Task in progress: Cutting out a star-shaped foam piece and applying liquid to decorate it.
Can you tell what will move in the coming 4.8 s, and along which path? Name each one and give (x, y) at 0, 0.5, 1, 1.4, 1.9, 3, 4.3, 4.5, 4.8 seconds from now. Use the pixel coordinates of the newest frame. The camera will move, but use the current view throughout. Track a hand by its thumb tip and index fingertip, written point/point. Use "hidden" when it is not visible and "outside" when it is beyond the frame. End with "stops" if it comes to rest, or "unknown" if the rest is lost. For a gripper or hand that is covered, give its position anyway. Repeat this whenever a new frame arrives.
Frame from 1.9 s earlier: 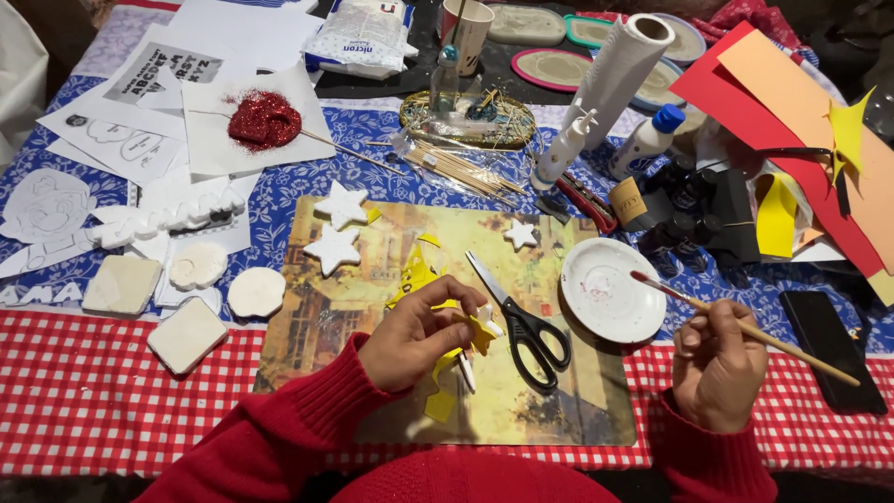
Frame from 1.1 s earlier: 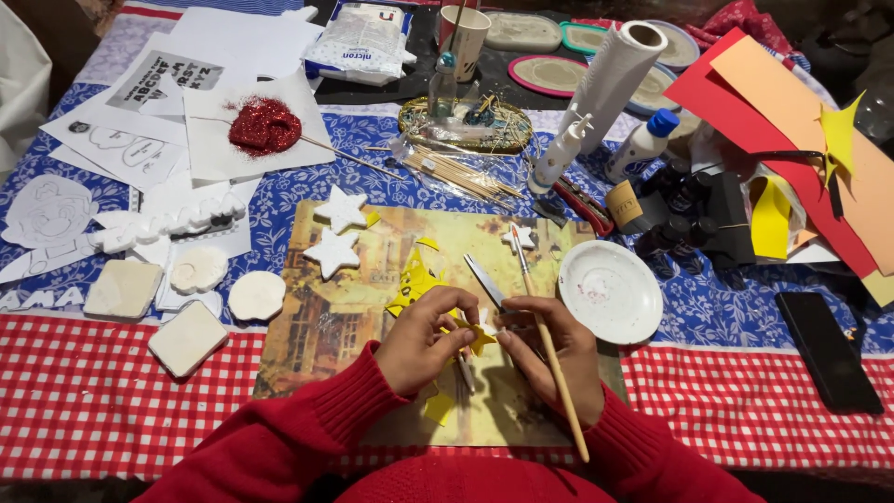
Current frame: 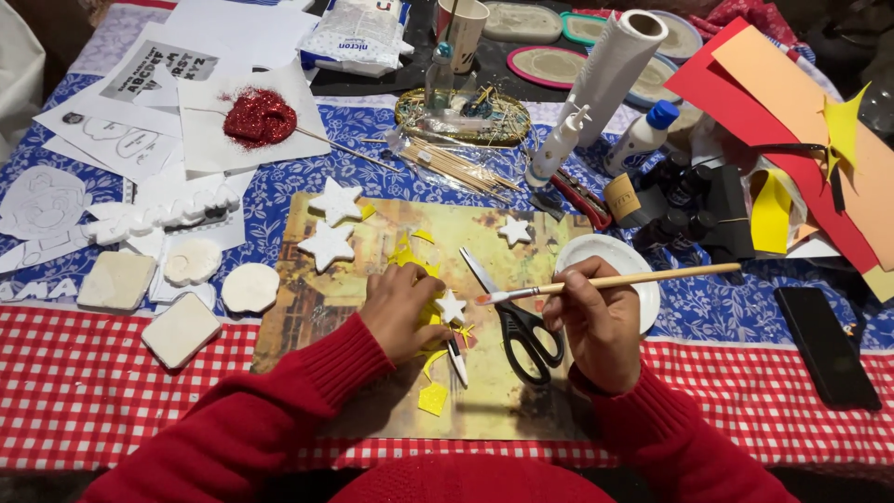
wooden-handled paintbrush: (609, 282) (559, 304) (559, 305) (573, 310) (607, 345) (585, 350) (577, 345) (595, 344) (613, 340)
small white foam star: (450, 307) (469, 299) (471, 299) (462, 293) (463, 289) (462, 287) (466, 303) stops
left hand: (448, 335)/(439, 290) (462, 323)/(462, 285) (468, 324)/(462, 283) (460, 315)/(453, 277) (461, 313)/(452, 276) (459, 315)/(451, 277) (465, 324)/(458, 290) stops
right hand: (578, 275)/(564, 281) (542, 302)/(530, 292) (539, 305)/(524, 294) (547, 309)/(537, 298) (555, 330)/(544, 318) (537, 335)/(526, 327) (536, 331)/(525, 317) (542, 328)/(532, 319) (555, 325)/(543, 316)

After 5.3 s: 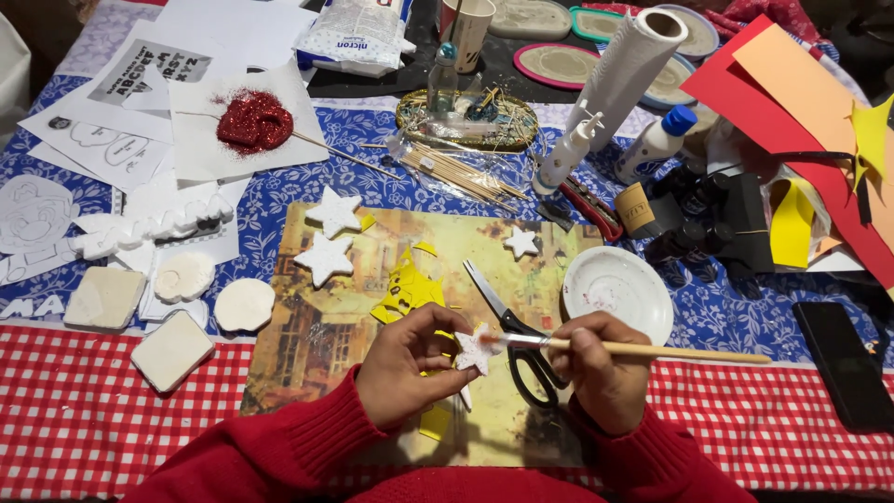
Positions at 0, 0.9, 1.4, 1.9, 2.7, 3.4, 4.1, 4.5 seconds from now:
wooden-handled paintbrush: (622, 349) (617, 362) (634, 374) (623, 376) (623, 380) (641, 382) (643, 379) (654, 379)
left hand: (472, 374)/(467, 337) (471, 383)/(471, 339) (472, 379)/(472, 332) (471, 378)/(471, 330) (470, 375)/(470, 336) (465, 361)/(465, 325) stops
right hand: (581, 331)/(562, 336) (571, 355)/(562, 344) (584, 361)/(574, 348) (567, 362)/(558, 352) (571, 357)/(562, 350) (577, 363)/(566, 356) (583, 361)/(573, 353) (585, 361)/(573, 352)

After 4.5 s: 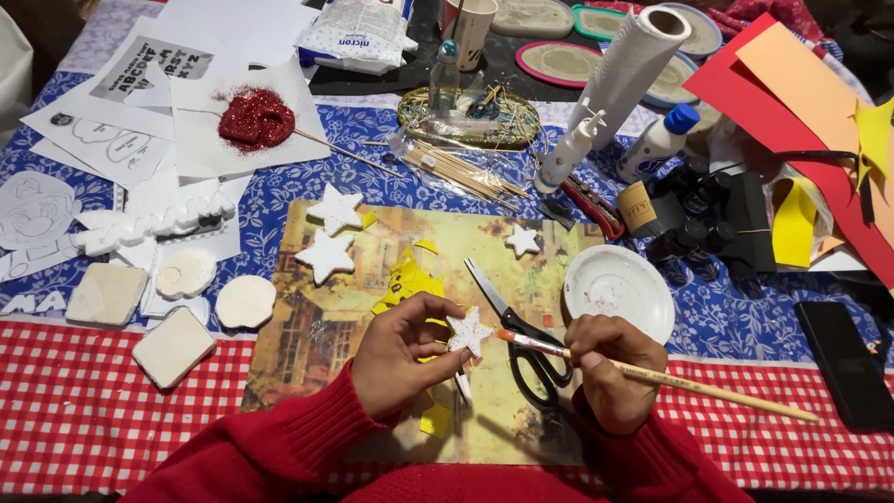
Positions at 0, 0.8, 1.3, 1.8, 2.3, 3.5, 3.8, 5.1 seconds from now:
wooden-handled paintbrush: (655, 377) (641, 382) (619, 371) (600, 383) (607, 378) (584, 397) (608, 410) (612, 418)
small white foam star: (469, 333) (461, 323) (468, 333) (470, 333) (466, 333) (454, 321) (454, 316) (451, 312)
left hand: (466, 355)/(463, 319) (458, 348)/(454, 309) (465, 358)/(464, 318) (464, 358)/(462, 320) (462, 357)/(461, 317) (454, 343)/(450, 306) (451, 339)/(447, 303) (450, 335)/(445, 300)
right hand: (586, 359)/(574, 350) (575, 369)/(564, 361) (559, 353)/(551, 343) (540, 365)/(531, 356) (542, 361)/(536, 352) (539, 379)/(533, 352) (546, 383)/(544, 355) (569, 383)/(560, 364)

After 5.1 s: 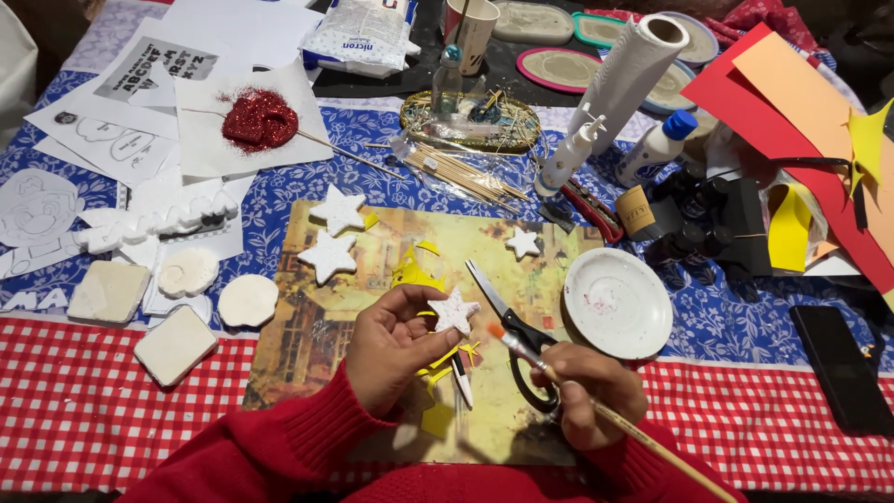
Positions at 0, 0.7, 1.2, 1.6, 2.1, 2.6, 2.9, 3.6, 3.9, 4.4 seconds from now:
wooden-handled paintbrush: (612, 416) (612, 395) (599, 407) (688, 398) (686, 339) (722, 335) (687, 333) stops
small white foam star: (453, 312) (458, 323) (458, 324) (451, 312) (449, 314) (449, 317) (439, 306) (394, 272) (399, 279) (424, 296)
yellow foam star cutout: (439, 356) (439, 356) (439, 356) (439, 356) (439, 356) (439, 356) (439, 356) (403, 347) (425, 335) (468, 310)
left hand: (451, 335)/(446, 300) (456, 350)/(447, 310) (458, 348)/(450, 311) (451, 338)/(440, 301) (449, 341)/(440, 303) (450, 342)/(440, 305) (439, 331)/(428, 295) (398, 295)/(381, 261) (402, 303)/(386, 266) (425, 322)/(412, 283)
right hand: (569, 383)/(561, 363) (556, 359)/(551, 347) (543, 375)/(536, 362) (621, 330)/(626, 322) (702, 325)/(714, 312) (675, 334)/(671, 319) (657, 335)/(651, 319) (407, 357)/(394, 328) (440, 347)/(436, 332) (490, 309)/(483, 296)

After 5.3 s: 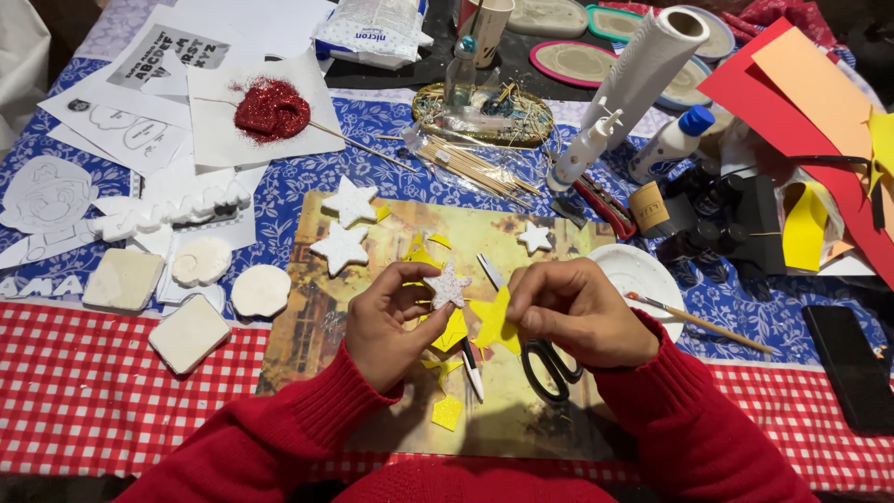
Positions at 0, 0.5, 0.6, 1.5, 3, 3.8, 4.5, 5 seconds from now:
yellow foam star cutout: (494, 319) (462, 302) (460, 301) (456, 300) stops
left hand: (447, 310)/(436, 273) (453, 325)/(447, 282) (452, 326)/(448, 284) (458, 327)/(449, 287) (451, 313)/(447, 292) stops
right hand: (526, 319)/(520, 317) (488, 305)/(485, 293) (485, 303)/(481, 291) (473, 300)/(481, 261) (478, 299)/(466, 290) (473, 312)/(469, 290) stops

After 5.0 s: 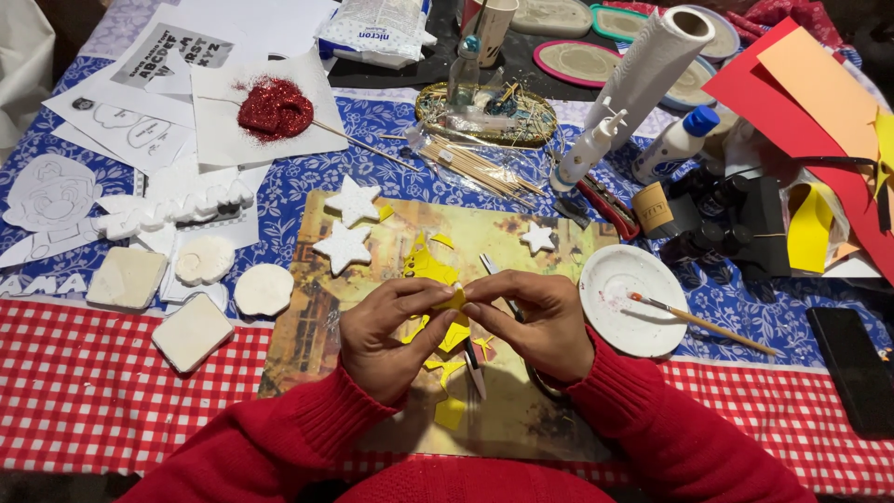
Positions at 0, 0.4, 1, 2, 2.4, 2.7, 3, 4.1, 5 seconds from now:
left hand: (448, 319)/(446, 292) (446, 314)/(445, 285) (435, 299)/(444, 284) (460, 328)/(452, 278) (456, 319)/(447, 276) (455, 321)/(448, 276) (454, 316)/(447, 275) (454, 319)/(447, 277) (447, 301)/(450, 281)
right hand: (474, 314)/(469, 296) (477, 308)/(473, 293) (478, 295)/(479, 291) (481, 289)/(480, 282) (495, 281)/(487, 266) (481, 298)/(479, 288) (500, 282)/(488, 279) (481, 301)/(485, 286) (474, 309)/(480, 285)

